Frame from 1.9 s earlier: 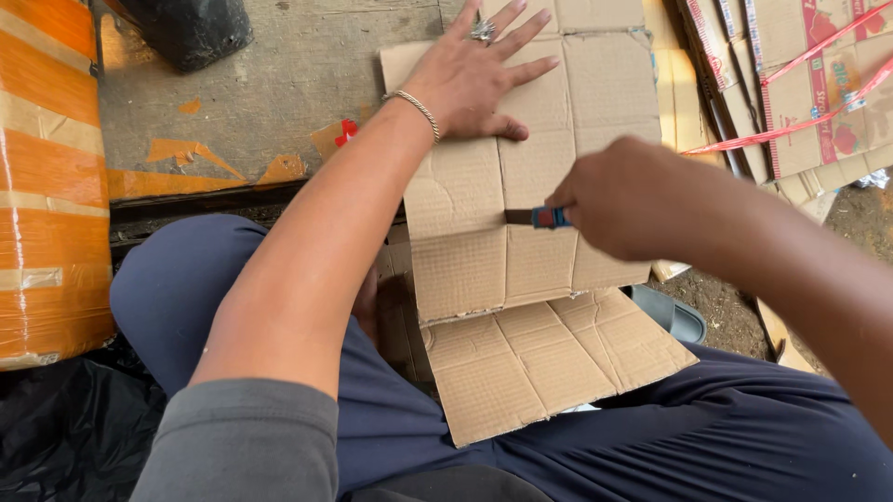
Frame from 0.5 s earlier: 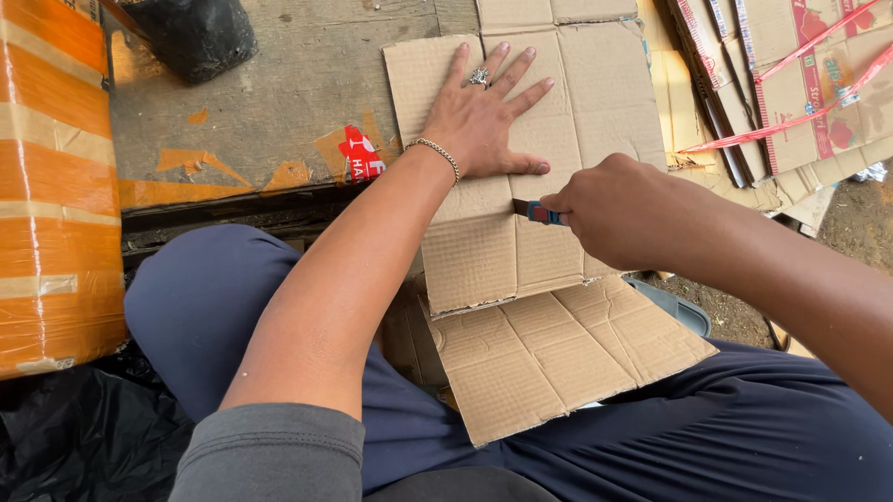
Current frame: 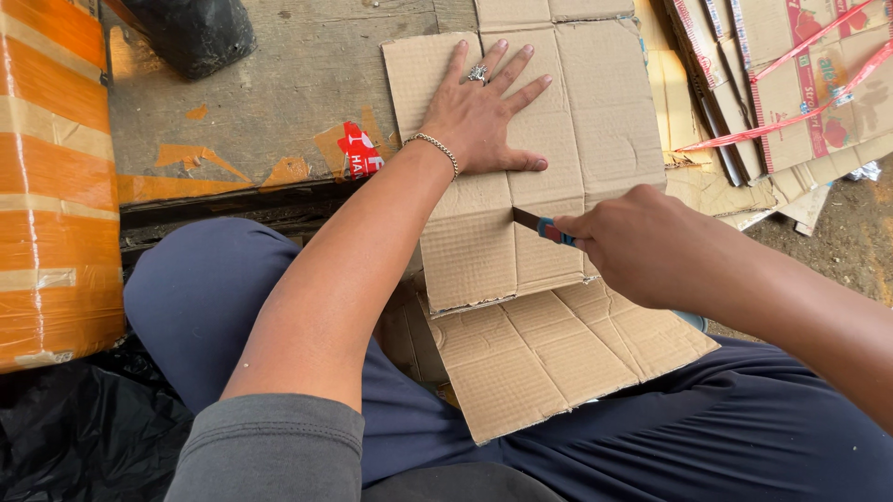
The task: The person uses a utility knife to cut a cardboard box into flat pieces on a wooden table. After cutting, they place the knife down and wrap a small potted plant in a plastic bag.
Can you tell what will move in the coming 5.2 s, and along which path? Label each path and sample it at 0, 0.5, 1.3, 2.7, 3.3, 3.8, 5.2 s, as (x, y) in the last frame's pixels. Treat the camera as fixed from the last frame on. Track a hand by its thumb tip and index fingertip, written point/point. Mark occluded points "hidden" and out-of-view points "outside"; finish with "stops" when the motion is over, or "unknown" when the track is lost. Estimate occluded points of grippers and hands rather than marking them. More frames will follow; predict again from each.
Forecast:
blue utility knife: (550, 229) (538, 223) (541, 242) (527, 250) (549, 273) (562, 306) (551, 301)
right hand: (593, 243)/(553, 225) (592, 248)/(550, 225) (597, 284)/(549, 233) (568, 266)/(523, 246) (588, 308)/(555, 264) (617, 362)/(569, 297) (597, 339)/(558, 289)

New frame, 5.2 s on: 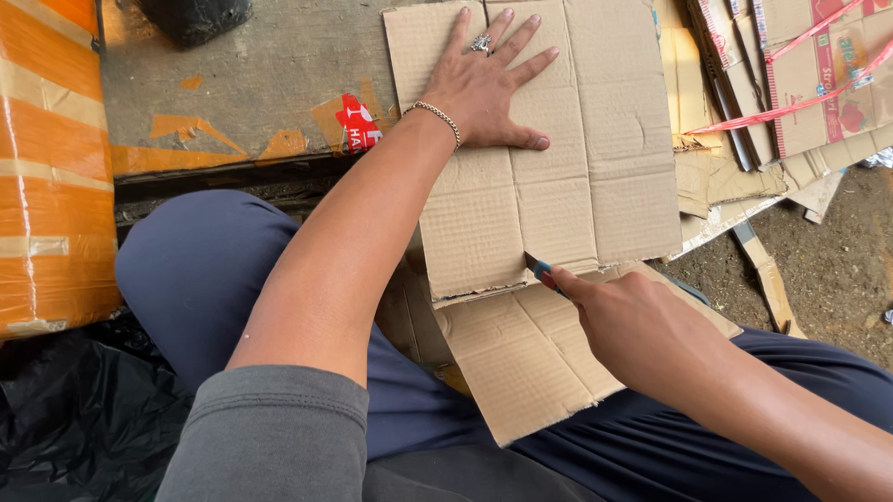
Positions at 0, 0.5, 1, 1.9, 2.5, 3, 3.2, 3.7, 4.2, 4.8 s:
blue utility knife: (546, 275) (552, 295) (565, 312) (664, 72) outside outside outside (730, 183) (756, 137) outside
large flattened cardboard box: (551, 192) (551, 194) (553, 193) (605, 133) (669, 137) (713, 133) (742, 134) (646, 147) (645, 130) (565, 18)
long cardboard strip: hidden hidden hidden (460, 165) (444, 214) hidden hidden hidden hidden hidden
left hand: (547, 151)/(553, 50) (547, 152)/(554, 53) (547, 155)/(556, 53) (532, 158)/outside (482, 125)/(441, 68) (554, 179)/(572, 144) (567, 149)/(592, 135) (613, 17)/(636, 1) outside outside
right hand: (590, 312)/(553, 263) (604, 346)/(562, 285) (621, 363)/(578, 300) (662, 120)/(670, 131) (837, 29)/(840, 42) outside outside (719, 209)/(712, 215) (723, 177)/(750, 165) (738, 1)/(742, 1)

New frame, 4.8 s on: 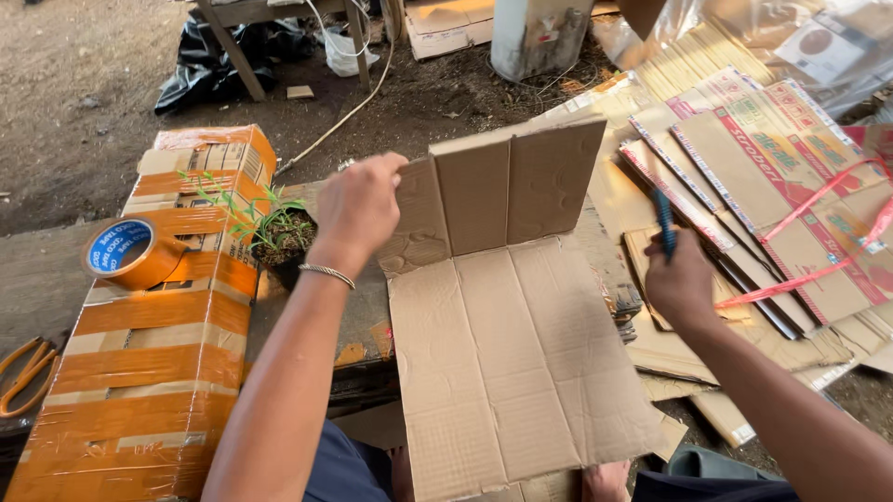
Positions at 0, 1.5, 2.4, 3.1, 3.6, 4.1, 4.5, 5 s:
blue utility knife: (664, 216) (508, 204) (461, 229) (460, 229) (454, 205) (450, 197) (449, 203) (449, 217)
large flattened cardboard box: (509, 286) (500, 258) (504, 255) (508, 254) (496, 254) (489, 251) (482, 250) (482, 255)
left hand: (394, 166)/(404, 154) (418, 230)/(455, 206) (436, 216)/(434, 211) (432, 216)/(430, 214) (427, 195)/(424, 196) (420, 170)/(415, 175) (418, 166)/(411, 169) (414, 164)/(409, 170)
right hand: (653, 245)/(660, 242) (495, 225)/(499, 215) (460, 260)/(467, 242) (459, 257)/(465, 238) (452, 232)/(461, 224) (447, 223)/(461, 221) (448, 230)/(460, 226) (448, 244)/(462, 240)

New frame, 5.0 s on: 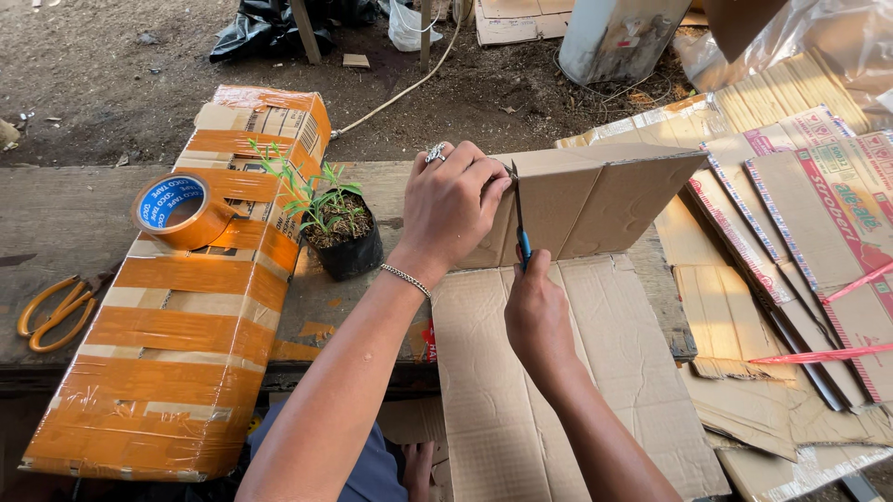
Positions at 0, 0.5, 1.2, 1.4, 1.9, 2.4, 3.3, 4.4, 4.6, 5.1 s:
blue utility knife: (522, 237) (535, 244) (520, 195) (518, 197) (517, 200) (512, 214) (521, 236) (513, 203) (513, 212) (516, 230)
large flattened cardboard box: (565, 293) (557, 290) (560, 293) (558, 295) (551, 295) (545, 289) (553, 296) (551, 287) (547, 284) (543, 285)
left hand: (506, 181)/(499, 186) (503, 174)/(501, 171) (512, 188)/(506, 187) (514, 178)/(506, 181) (513, 166)/(501, 171) (504, 157)/(492, 165) (510, 173)/(522, 162) (524, 171)/(531, 148) (520, 164)/(527, 141) (517, 167)/(524, 143)
right hand: (516, 266)/(531, 264) (546, 297)/(559, 258) (535, 267)/(534, 203) (538, 272)/(534, 208) (533, 282)/(530, 214) (524, 288)/(526, 227) (539, 304)/(532, 245) (531, 263)/(522, 208) (529, 272)/(523, 212) (532, 295)/(527, 235)

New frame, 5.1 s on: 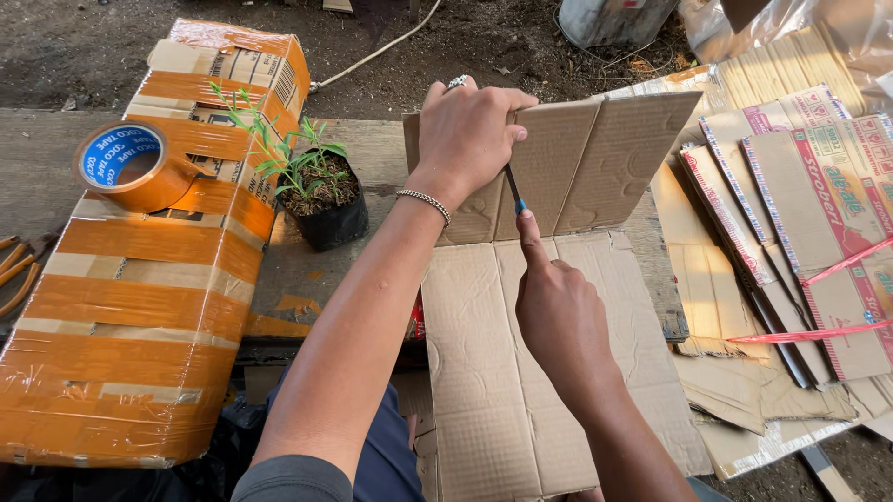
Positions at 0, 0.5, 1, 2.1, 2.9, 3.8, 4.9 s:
blue utility knife: (519, 204) (517, 185) (513, 180) (511, 233) (506, 201) (508, 220) (517, 242)
left hand: (524, 133)/(534, 105) (528, 140)/(537, 115) (524, 158)/(532, 113) (522, 148)/(523, 115) (522, 175)/(543, 116) (513, 151)/(523, 118) (522, 168)/(542, 125)
right hand: (533, 276)/(531, 210) (538, 226)/(522, 183) (525, 238)/(521, 177) (522, 298)/(525, 240) (522, 257)/(513, 205) (521, 283)/(519, 227) (539, 281)/(524, 244)

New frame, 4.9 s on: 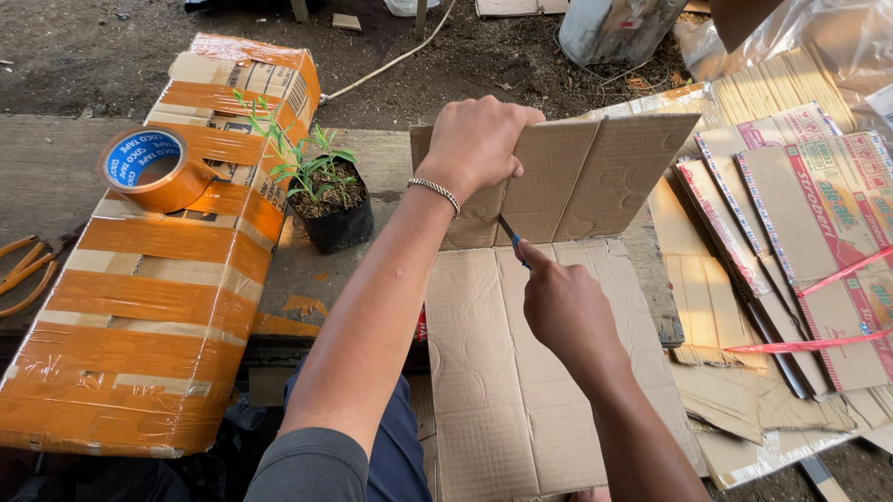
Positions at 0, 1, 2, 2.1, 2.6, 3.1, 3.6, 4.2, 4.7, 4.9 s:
blue utility knife: (516, 243) (503, 249) (503, 283) (504, 284) (513, 282) (536, 297) (567, 300) (578, 270) (597, 268) (592, 270)
large flattened cardboard box: (544, 272) (545, 272) (545, 285) (549, 283) (555, 289) (552, 289) (545, 304) stops
small rectangular cardboard piece: hidden hidden hidden hidden hidden (448, 171) (454, 181) (459, 166) (440, 405) (393, 470)
left hand: (522, 173)/(540, 132) (513, 162)/(520, 125) (511, 161)/(524, 126) (515, 165)/(523, 130) (528, 170)/(547, 127) (488, 138)/(558, 73) (455, 274)/(433, 245) (437, 199)/(427, 205) (464, 289)/(481, 283) (482, 264)/(458, 240)
right hand: (537, 279)/(523, 245) (511, 303)/(511, 254) (523, 339)/(511, 290) (526, 338)/(513, 292) (531, 328)/(521, 287) (560, 330)/(544, 293) (601, 323)/(578, 304) (589, 296)/(583, 305) (607, 279)/(590, 286) (600, 279)/(583, 287)

